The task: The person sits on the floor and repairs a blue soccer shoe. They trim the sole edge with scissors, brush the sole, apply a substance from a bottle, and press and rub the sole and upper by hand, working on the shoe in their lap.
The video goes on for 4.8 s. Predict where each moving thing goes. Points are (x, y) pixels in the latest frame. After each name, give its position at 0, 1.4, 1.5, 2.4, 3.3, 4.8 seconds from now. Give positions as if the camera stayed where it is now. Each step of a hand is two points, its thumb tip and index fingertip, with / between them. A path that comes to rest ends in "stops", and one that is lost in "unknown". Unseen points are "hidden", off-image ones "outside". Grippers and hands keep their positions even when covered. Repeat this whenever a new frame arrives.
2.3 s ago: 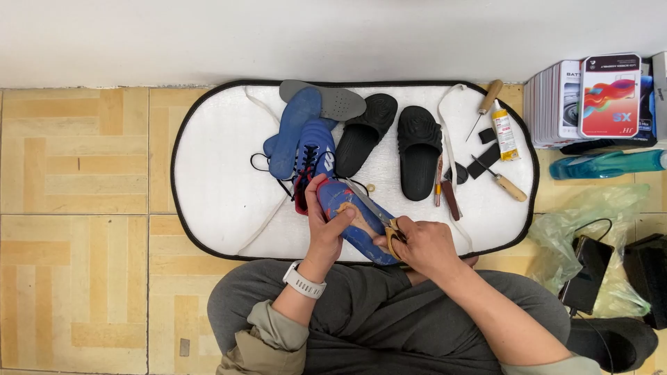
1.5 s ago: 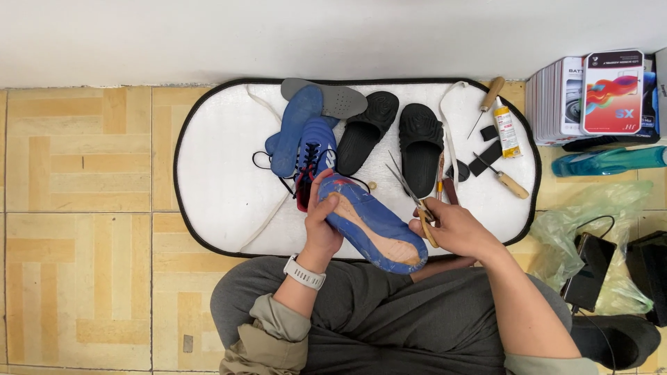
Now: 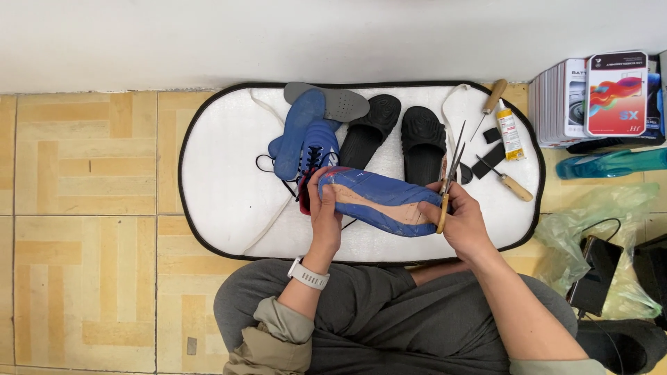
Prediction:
blue soccer shoe with exposed tan underside: (379, 202) (403, 233) (400, 238) (361, 177) (351, 178) (369, 184)
gold-handled scissors: (448, 185) (447, 214) (449, 210) (398, 205) (389, 201) (406, 198)
left hand: (326, 185)/(325, 168) (381, 234)/(375, 234) (386, 248)/(377, 243) (369, 208)/(360, 188) (367, 202)/(353, 187) (366, 209)/(358, 195)
right hand: (417, 207)/(427, 191) (444, 229)/(446, 206) (437, 230)/(441, 203) (403, 218)/(430, 213) (399, 213)/(417, 217) (395, 214)/(410, 217)

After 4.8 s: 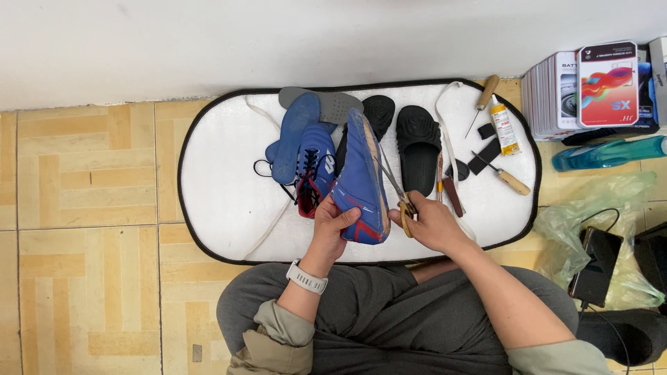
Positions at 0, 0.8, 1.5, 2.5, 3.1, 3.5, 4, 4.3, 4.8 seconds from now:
blue soccer shoe with exposed tan underside: (362, 182) (375, 187) (376, 192) (377, 197) (377, 197) (366, 192) (367, 189) (374, 193) (378, 200)
gold-handled scissors: (399, 195) (425, 184) (434, 186) (436, 190) (457, 173) (451, 171) (441, 172) (433, 182) (422, 185)
left hand: (360, 208)/(352, 194) (351, 215)/(354, 200) (340, 207)/(352, 197) (342, 207)/(353, 202) (340, 209)/(352, 201) (363, 214)/(356, 190) (366, 216)/(358, 190) (355, 214)/(356, 192) (353, 221)/(357, 197)
right hand: (389, 211)/(405, 214) (423, 199)/(455, 200) (438, 194)/(466, 196) (451, 192)/(468, 196) (447, 191)/(479, 198) (440, 189)/(471, 198) (431, 194)/(463, 201) (419, 205)/(452, 207) (413, 203)/(448, 210)

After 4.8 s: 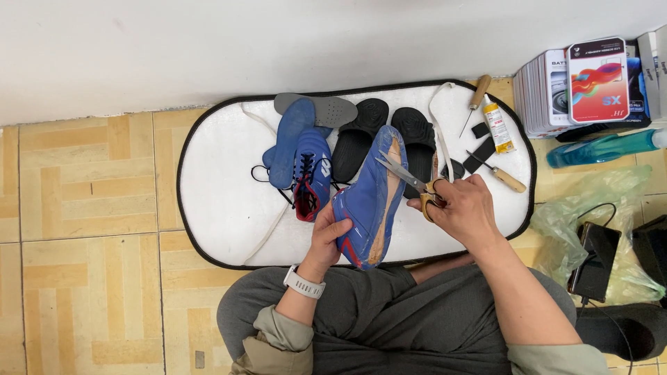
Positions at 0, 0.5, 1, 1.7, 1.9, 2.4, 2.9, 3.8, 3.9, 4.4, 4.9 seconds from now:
blue soccer shoe with exposed tan underside: (374, 200) (375, 201) (372, 202) (371, 203) (385, 208) (384, 248) (371, 227) (365, 225) stops
gold-handled scissors: (417, 184) (420, 183) (415, 187) (414, 182) (449, 172) (425, 182) (390, 203) stops
left hand: (350, 221)/(354, 198) (350, 221)/(354, 198) (350, 224)/(352, 200) (350, 223)/(351, 201) (351, 224)/(361, 206) (391, 251)/(389, 211) (376, 216)/(355, 188) (373, 213)/(347, 184) stops
right hand: (408, 202)/(443, 208) (408, 199)/(437, 206) (406, 203)/(439, 209) (404, 201)/(430, 209) (427, 190)/(434, 175) (401, 213)/(407, 193) (394, 215)/(416, 209) (405, 213)/(418, 216) (404, 213)/(418, 216) (403, 212)/(417, 216) (397, 212)/(416, 216)

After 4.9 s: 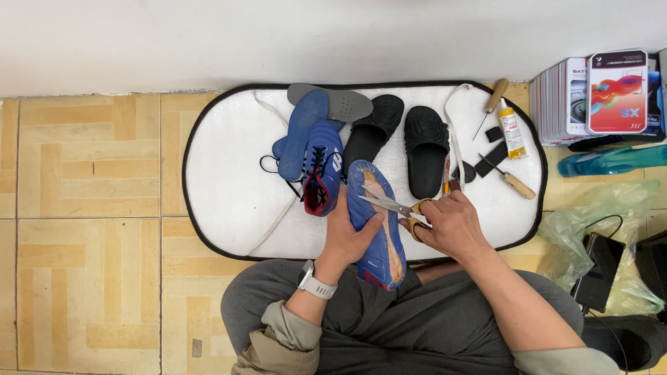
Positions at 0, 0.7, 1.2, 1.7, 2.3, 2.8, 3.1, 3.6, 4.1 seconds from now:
gold-handled scissors: (401, 209) (400, 214) (424, 189) (414, 205) (421, 202) (415, 211) (414, 212) (418, 204) (413, 213)
left hand: (384, 213)/(357, 182) (382, 215)/(355, 184) (382, 216)/(364, 185) (384, 223)/(372, 198) (383, 227)/(376, 208) stops
right hand: (409, 215)/(429, 221) (405, 222)/(427, 223) (409, 207)/(435, 211) (408, 227)/(433, 224) (413, 225)/(433, 229) (409, 236)/(434, 232) stops

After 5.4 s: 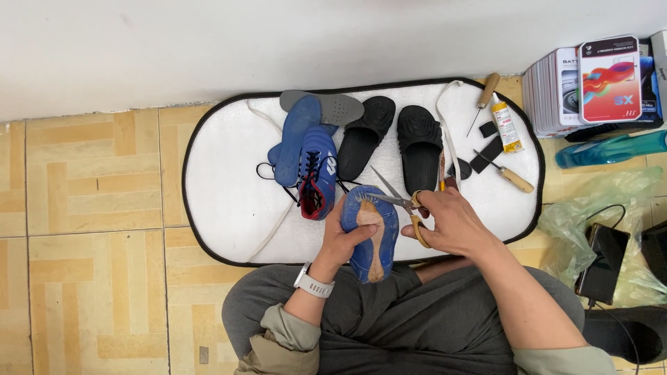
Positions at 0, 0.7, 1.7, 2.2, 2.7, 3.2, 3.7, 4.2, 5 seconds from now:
blue soccer shoe with exposed tan underside: (371, 230) (371, 237) (369, 239) (363, 237) (354, 232) (358, 236) (341, 207) (350, 197) (336, 208)
gold-handled scissors: (405, 204) (409, 203) (415, 205) (418, 207) (406, 216) (405, 213) (441, 170) (468, 165) (460, 150)
left hand: (378, 227)/(371, 208) (383, 240)/(377, 217) (379, 242)/(375, 220) (374, 240)/(375, 218) (361, 242)/(372, 216) (366, 245)/(376, 220) (349, 202)/(343, 182) (360, 207)/(353, 190) (342, 206)/(326, 195)
right hand: (397, 230)/(424, 218) (409, 234)/(434, 221) (411, 236)/(435, 223) (419, 243)/(441, 220) (422, 242)/(439, 225) (413, 247)/(433, 227) (447, 189)/(464, 204) (457, 181)/(474, 181) (454, 189)/(461, 188)

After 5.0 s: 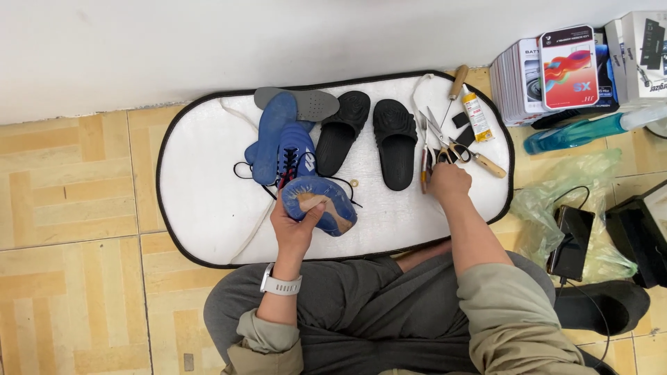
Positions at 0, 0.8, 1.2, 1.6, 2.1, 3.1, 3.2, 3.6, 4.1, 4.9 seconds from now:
blue soccer shoe with exposed tan underside: (319, 205) (335, 219) (334, 220) (333, 220) (331, 217) (320, 212) (321, 212) (338, 217) (347, 220) (338, 220)
folded reddish-brown sandpaper strip: (430, 173) (349, 207) (344, 204) (355, 189) (342, 210) (353, 200) (359, 183) (351, 199) (354, 176) (354, 202)
left hand: (325, 203)/(308, 192) (346, 217)/(348, 202) (341, 214)/(352, 202) (335, 211)/(346, 200) (338, 210)/(349, 202) (331, 208)/(350, 200) (331, 207)/(346, 200) (343, 218)/(346, 204) (351, 217)/(354, 205) (346, 217)/(353, 205)
right hand: (434, 180)/(440, 179) (374, 204)/(362, 202) (364, 199)/(355, 206) (384, 185)/(368, 192) (367, 207)/(349, 215) (375, 193)/(361, 204) (387, 180)/(371, 189) (374, 196)/(360, 201) (382, 172)/(367, 183) (373, 193)/(355, 207)

